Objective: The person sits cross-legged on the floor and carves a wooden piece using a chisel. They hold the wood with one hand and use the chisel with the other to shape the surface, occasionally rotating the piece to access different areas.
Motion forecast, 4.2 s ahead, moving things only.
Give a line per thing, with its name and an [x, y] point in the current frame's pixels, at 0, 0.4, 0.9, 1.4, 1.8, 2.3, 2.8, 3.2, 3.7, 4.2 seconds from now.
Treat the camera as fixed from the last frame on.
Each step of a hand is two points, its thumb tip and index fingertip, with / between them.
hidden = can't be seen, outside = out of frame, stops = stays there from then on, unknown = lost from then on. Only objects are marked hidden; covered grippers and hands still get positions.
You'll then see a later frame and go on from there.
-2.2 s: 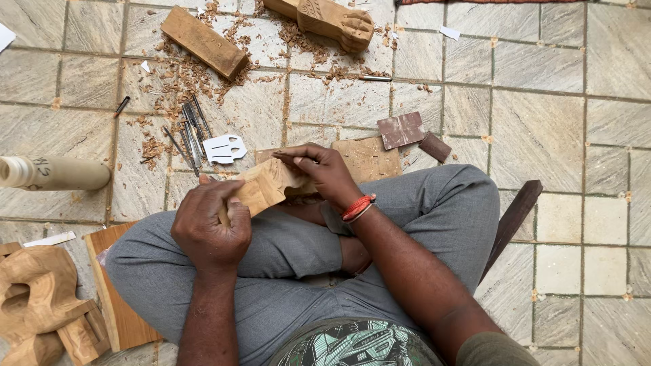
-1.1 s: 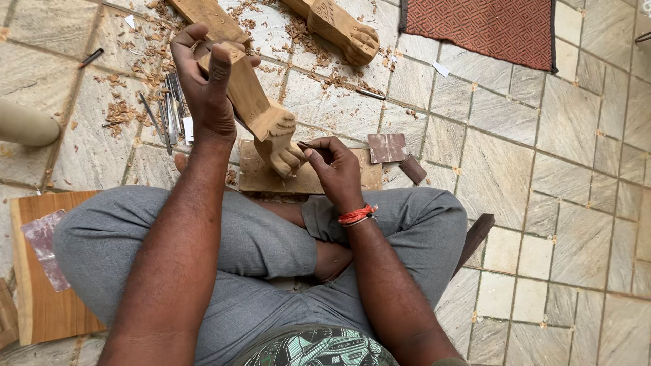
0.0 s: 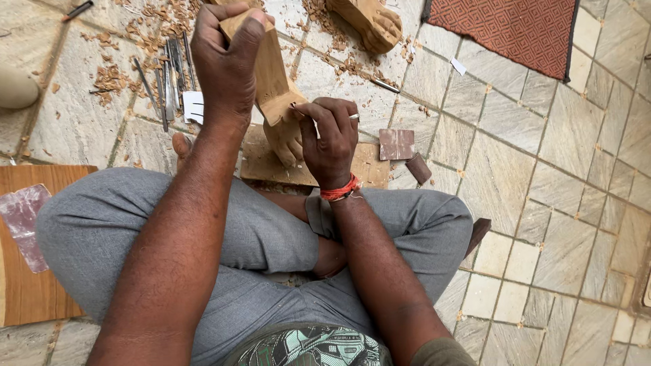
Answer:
carved wooden paw-foot leg: [273, 89] [273, 84] [276, 84] [274, 84] [278, 89] [282, 82] [290, 88] [292, 86] [296, 83] [297, 84]
left hand: [257, 20]/[245, 11] [260, 19]/[244, 9] [258, 16]/[247, 6] [256, 12]/[243, 3] [263, 18]/[246, 11] [268, 13]/[249, 4] [284, 20]/[260, 9] [294, 24]/[265, 12] [301, 27]/[272, 14] [308, 30]/[276, 15]
right hand: [304, 117]/[303, 114] [302, 110]/[303, 107] [302, 118]/[300, 112] [301, 114]/[300, 109] [298, 115]/[297, 109] [286, 118]/[285, 109] [305, 112]/[298, 112] [304, 111]/[301, 107] [298, 110]/[292, 111] [305, 105]/[297, 107]

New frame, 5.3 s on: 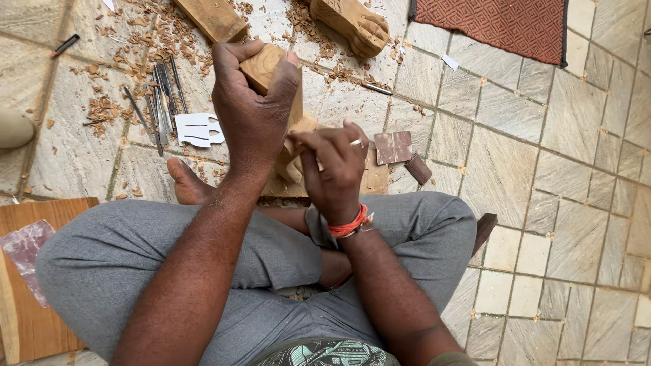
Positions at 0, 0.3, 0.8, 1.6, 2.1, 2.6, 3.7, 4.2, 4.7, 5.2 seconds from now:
carved wooden paw-foot leg: [292, 112] [293, 115] [289, 124] [290, 121] [279, 120] [280, 125] [277, 127] [278, 133] [278, 131] [269, 127]
small folded sandpaper piece: hidden hidden hidden [316, 124] [336, 125] hidden hidden hidden hidden hidden
left hand: [293, 60]/[258, 50] [286, 59]/[254, 55] [276, 68]/[249, 58] [273, 67]/[252, 64] [267, 66]/[274, 55] [254, 65]/[280, 64] [250, 60]/[275, 65] [250, 65]/[274, 73] [247, 62]/[271, 69] [233, 55]/[259, 62]
right hand: [300, 139]/[300, 134] [300, 139]/[294, 142] [313, 129]/[308, 129] [311, 132]/[303, 138] [337, 128]/[333, 121] [290, 141]/[287, 146] [285, 145]/[286, 151] [303, 133]/[296, 137] [294, 139]/[293, 148] [281, 144]/[282, 154]

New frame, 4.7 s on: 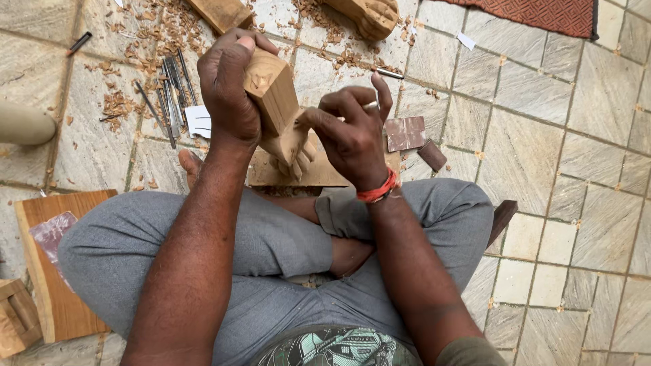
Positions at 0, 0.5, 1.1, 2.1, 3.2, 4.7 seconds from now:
carved wooden paw-foot leg: [279, 117] [270, 113] [264, 111] [257, 101] [258, 103] [257, 108]
small folded sandpaper piece: hidden hidden [299, 153] [301, 147] [303, 133] [294, 124]
left hand: [242, 47]/[269, 53] [229, 41]/[257, 47] [203, 38]/[228, 41] [191, 33]/[213, 32] [189, 32]/[214, 31] [189, 32]/[218, 34]
right hand: [298, 125]/[297, 133] [284, 130]/[286, 140] [306, 143]/[300, 139] [303, 140]/[305, 129] [304, 133]/[311, 125] [291, 126]/[291, 124]

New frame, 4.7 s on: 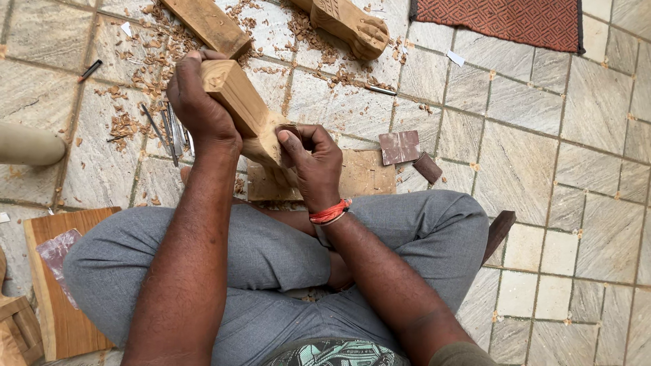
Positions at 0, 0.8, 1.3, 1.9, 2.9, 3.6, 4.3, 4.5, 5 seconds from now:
small folded sandpaper piece: [288, 136] [285, 142] [285, 133] [286, 149] [287, 169] [292, 144] [294, 141] [291, 143] [291, 155]
left hand: [189, 56]/[216, 57] [184, 53]/[204, 52] [190, 59]/[213, 59] [184, 56]/[204, 56] [171, 62]/[194, 55] [184, 64]/[204, 58] [184, 60]/[209, 59] [183, 61]/[205, 59] [172, 55]/[195, 51]
right hand: [285, 138]/[286, 137] [280, 135]/[289, 133] [283, 144]/[288, 143] [280, 151]/[286, 154] [287, 158]/[284, 158] [289, 147]/[292, 146] [289, 144]/[296, 145] [286, 145]/[291, 144] [285, 154]/[289, 154]

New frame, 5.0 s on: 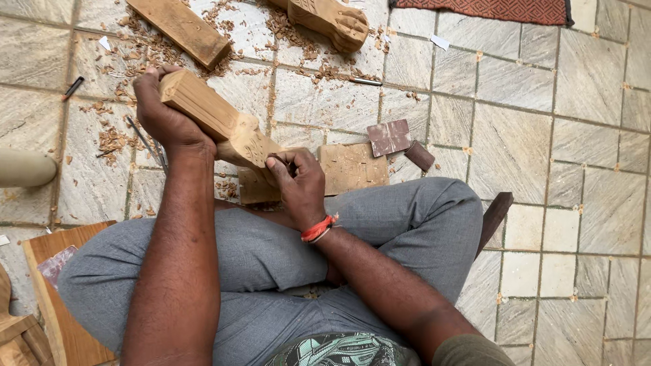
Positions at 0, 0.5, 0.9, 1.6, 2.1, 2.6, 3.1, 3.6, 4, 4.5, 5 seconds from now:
carved wooden paw-foot leg: [224, 126] [225, 130] [240, 162] [238, 191] [234, 192] [233, 193] [241, 195] [237, 197] [235, 192] stops
small folded sandpaper piece: [277, 161] [275, 144] [301, 139] [277, 176] [263, 181] [260, 180] [285, 166] [284, 167] [282, 166] [304, 161] [288, 167]
left hand: [148, 73]/[172, 67] [150, 83]/[172, 75] [162, 143]/[170, 133] [192, 189]/[193, 183] [187, 192]/[188, 184] [189, 191]/[190, 185] [194, 191]/[197, 185] [196, 191]/[197, 188] [195, 189]/[194, 184] [191, 188]/[191, 182] [197, 188]/[197, 183]
right hand: [270, 160]/[275, 160] [272, 144]/[275, 144] [293, 142]/[299, 142] [277, 181]/[272, 172] [272, 189]/[265, 178] [271, 183]/[263, 176] [291, 161]/[284, 157] [290, 173]/[282, 159] [289, 177]/[280, 164] [310, 158]/[305, 154] [293, 170]/[293, 163]

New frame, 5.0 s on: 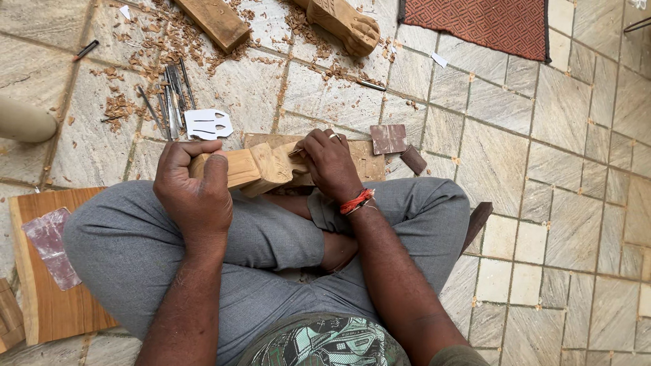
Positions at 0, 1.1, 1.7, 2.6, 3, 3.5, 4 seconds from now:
carved wooden paw-foot leg: [250, 166] [247, 165] [250, 165] [254, 154] [250, 155] [249, 154] [246, 152]
small folded sandpaper piece: [296, 151] [297, 161] [319, 146] [316, 146] [319, 152] [321, 152] [322, 147]
left hand: [215, 156]/[215, 151] [213, 155]/[213, 153] [211, 155]/[211, 153] [215, 132]/[210, 131] [205, 135]/[202, 132] [200, 134]/[202, 128] [201, 130]/[194, 125]
right hand: [301, 155]/[301, 148] [301, 165]/[299, 159] [320, 150]/[320, 146] [308, 140]/[312, 145] [311, 148]/[316, 153] [311, 152]/[316, 156] [316, 150]/[317, 153]

